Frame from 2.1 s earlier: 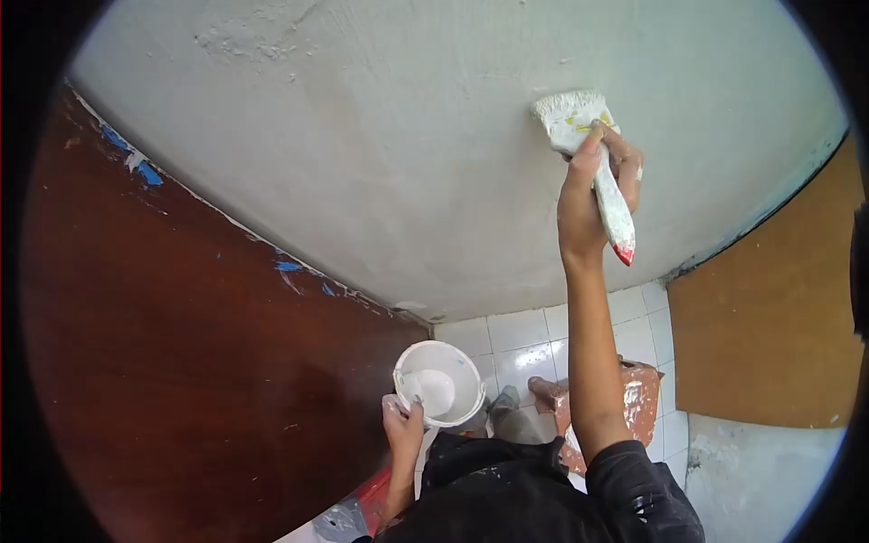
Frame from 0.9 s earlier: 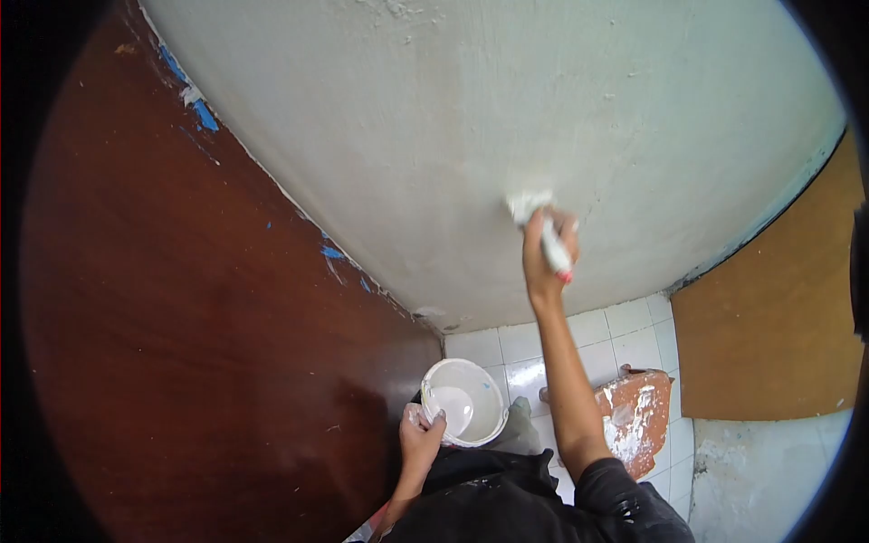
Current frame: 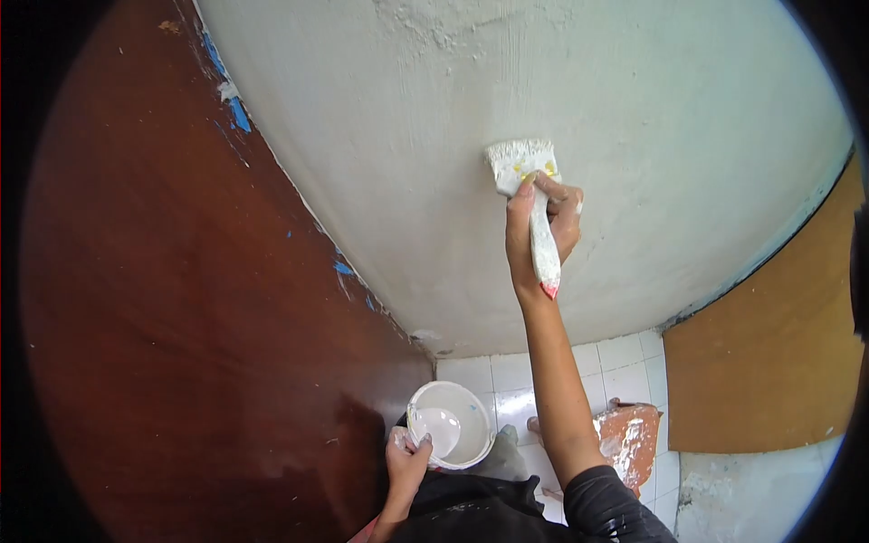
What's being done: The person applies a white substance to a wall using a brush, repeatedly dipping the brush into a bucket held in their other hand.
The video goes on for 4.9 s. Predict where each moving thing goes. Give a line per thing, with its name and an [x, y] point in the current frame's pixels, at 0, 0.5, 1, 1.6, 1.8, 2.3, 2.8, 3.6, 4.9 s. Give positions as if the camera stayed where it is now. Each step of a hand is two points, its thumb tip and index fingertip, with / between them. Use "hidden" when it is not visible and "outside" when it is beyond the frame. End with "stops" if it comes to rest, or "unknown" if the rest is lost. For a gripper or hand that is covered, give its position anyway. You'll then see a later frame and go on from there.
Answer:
white paintbrush with red tip: [530, 190] [523, 288] [638, 278] [616, 63] [564, 223] [629, 94] [578, 83] [574, 125] [491, 260]
small white paint bucket: [449, 426] [448, 420] [474, 404] [491, 406] [483, 411] [473, 414] [472, 423] [447, 446] [453, 437]
left hand: [428, 436]/[415, 441] [425, 432]/[411, 436] [446, 415]/[431, 415] [463, 419]/[449, 420] [461, 425]/[446, 427] [450, 433]/[435, 437] [451, 444]/[440, 445] [425, 458]/[414, 457] [433, 453]/[421, 456]
right hand: [520, 186]/[537, 177] [518, 285]/[533, 273] [646, 275]/[651, 260] [631, 83]/[594, 31] [576, 226]/[551, 200] [643, 115]/[615, 75] [590, 111]/[563, 62] [590, 143]/[567, 95] [507, 267]/[486, 247]

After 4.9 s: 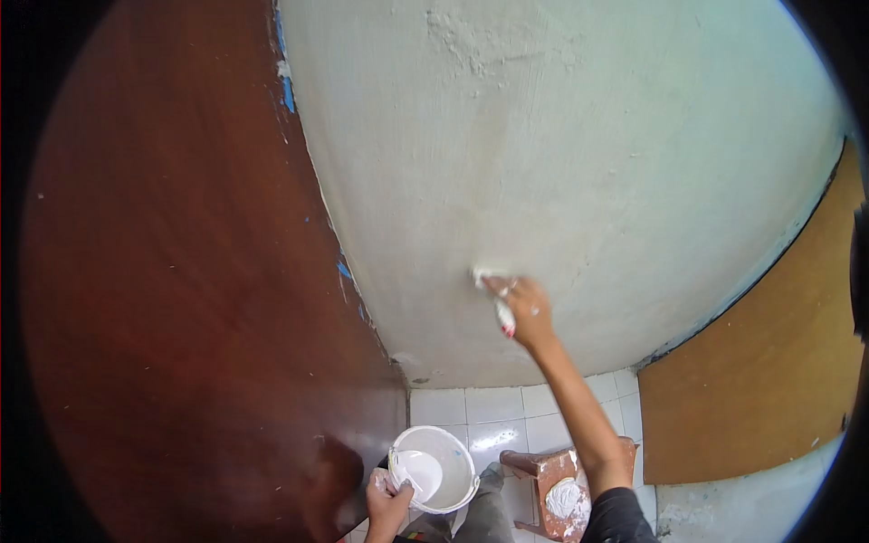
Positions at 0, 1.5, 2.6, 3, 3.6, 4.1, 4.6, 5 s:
white paintbrush with red tip: [492, 292] hidden [472, 101] [438, 251] [412, 174] [423, 189] [420, 300] [417, 299]

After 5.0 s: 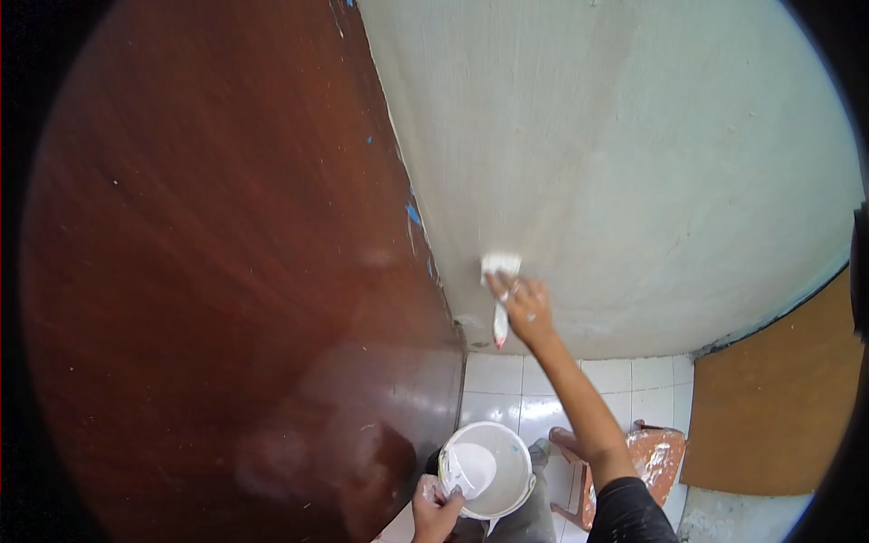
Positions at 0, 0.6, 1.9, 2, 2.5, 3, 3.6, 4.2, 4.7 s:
white paintbrush with red tip: [501, 288] [601, 365] [728, 370] [728, 364] [775, 257] [730, 275] [732, 277] [783, 222] [808, 210]
small white paint bucket: [486, 470] [521, 433] [674, 383] [676, 382] [639, 363] [629, 352] [632, 380] [623, 398] [614, 412]
left hand: [456, 489]/[443, 492] [487, 450]/[472, 455] [644, 397]/[642, 389] [647, 390]/[643, 385] [614, 357]/[602, 357] [604, 346]/[591, 344] [605, 380]/[594, 381] [597, 402]/[584, 403] [587, 415]/[577, 414]
right hand: [506, 294]/[490, 274] [605, 364]/[607, 340] [721, 373]/[722, 364] [725, 364]/[728, 354] [784, 254]/[780, 254] [738, 269]/[740, 269] [742, 272]/[740, 271] [794, 221]/[789, 218] [821, 206]/[811, 199]

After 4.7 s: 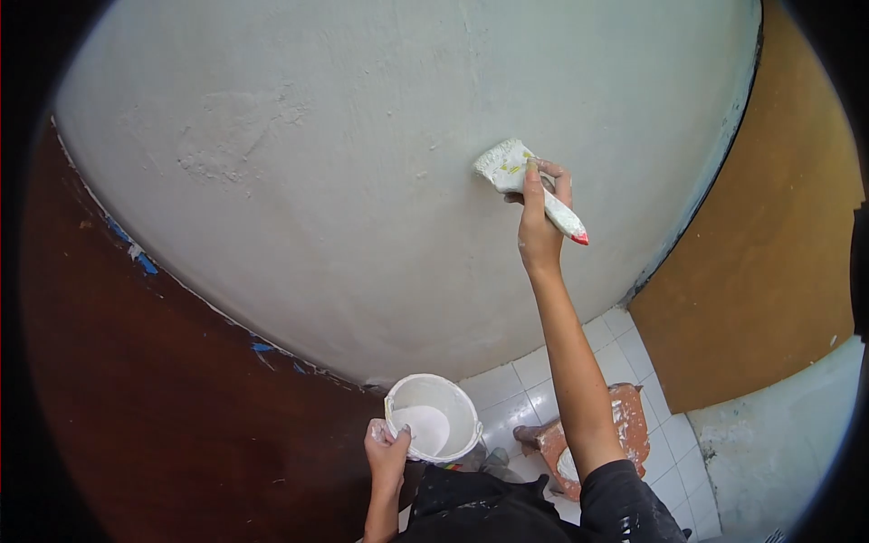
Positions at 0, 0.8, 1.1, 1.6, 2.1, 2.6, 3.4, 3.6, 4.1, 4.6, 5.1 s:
white paintbrush with red tip: [523, 181] [511, 251] [509, 315] [513, 270] [514, 279] [502, 325] [510, 266] [518, 195] [528, 228] [553, 110] [511, 176]
small white paint bucket: [432, 419] [415, 383] [421, 388] [431, 407] [428, 410] [427, 425] [424, 418] [417, 413] [420, 413] [447, 417] [457, 420]
left hand: [407, 428]/[396, 430] [391, 393]/[381, 393] [396, 397]/[388, 396] [406, 414]/[396, 415] [405, 418]/[395, 418] [404, 433]/[394, 435] [398, 428]/[388, 428] [391, 423]/[380, 424] [393, 423]/[383, 423] [418, 433]/[408, 435] [434, 437]/[420, 443]
right hand: [534, 168]/[533, 163] [517, 249]/[530, 237] [512, 310]/[519, 305] [531, 279]/[528, 265] [525, 284]/[524, 273] [512, 331]/[510, 325] [520, 272]/[520, 260] [538, 205]/[532, 186] [545, 224]/[535, 216] [552, 119]/[564, 89] [524, 183]/[498, 159]

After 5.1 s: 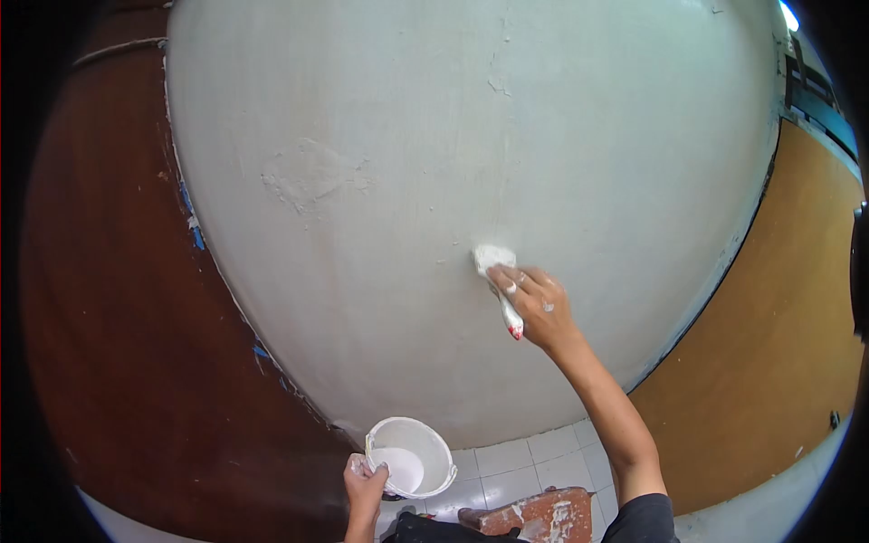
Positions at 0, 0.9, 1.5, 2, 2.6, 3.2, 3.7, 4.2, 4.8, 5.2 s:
white paintbrush with red tip: [500, 280] [525, 175] [494, 294] [467, 388] [452, 412] [443, 415] [463, 427] [480, 469] [453, 448] [456, 430]
small white paint bucket: [409, 459] [400, 467] [392, 478] [380, 481] [377, 496] [379, 498] [390, 486] [433, 472] [414, 443] [415, 440]
left hand: [385, 467]/[372, 468] [376, 475]/[366, 475] [369, 486]/[359, 484] [359, 490]/[350, 488] [357, 504]/[347, 502] [360, 506]/[351, 504] [368, 497]/[359, 496] [408, 488]/[399, 485] [395, 458]/[382, 457] [390, 447]/[385, 438]
right hand: [508, 287]/[493, 266] [528, 189]/[517, 165] [502, 299]/[490, 279] [473, 396]/[464, 385] [456, 417]/[450, 408] [446, 421]/[440, 412] [463, 425]/[465, 419] [476, 472]/[479, 462] [447, 448]/[454, 442] [448, 432]/[451, 423]

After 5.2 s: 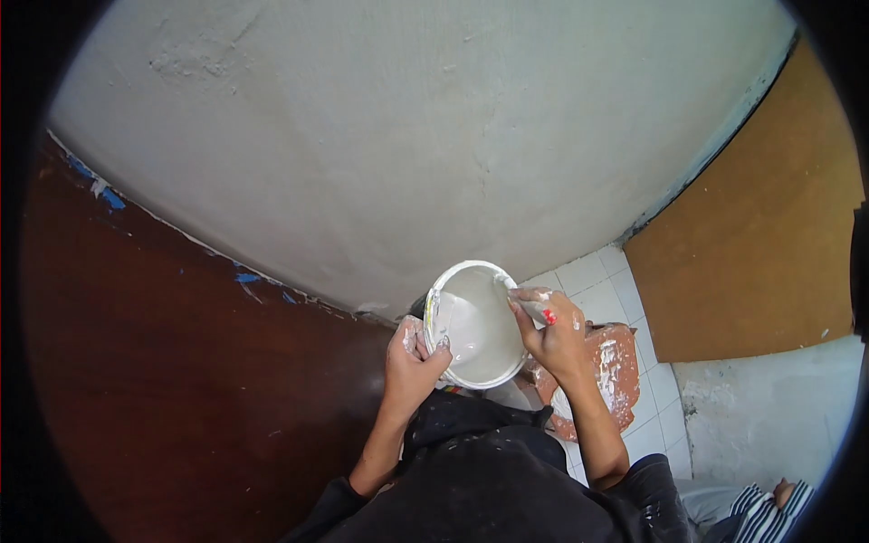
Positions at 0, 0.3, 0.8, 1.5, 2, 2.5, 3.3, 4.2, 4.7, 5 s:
white paintbrush with red tip: [527, 303] [552, 268] [593, 101] [611, 25] [611, 18] [587, 94] [600, 2] outside hidden outside
left hand: [444, 345]/[435, 335] [454, 323]/[440, 321] [455, 333]/[440, 333] [448, 348]/[434, 349] [447, 349]/[433, 350] [452, 350]/[436, 356] [444, 346]/[427, 353] [431, 334]/[422, 339] stops
right hand: [518, 307]/[520, 295] [550, 270]/[555, 263] [612, 99]/[613, 96] [625, 18]/[623, 6] [626, 11]/outside [585, 86]/[591, 75] [605, 15]/outside unknown

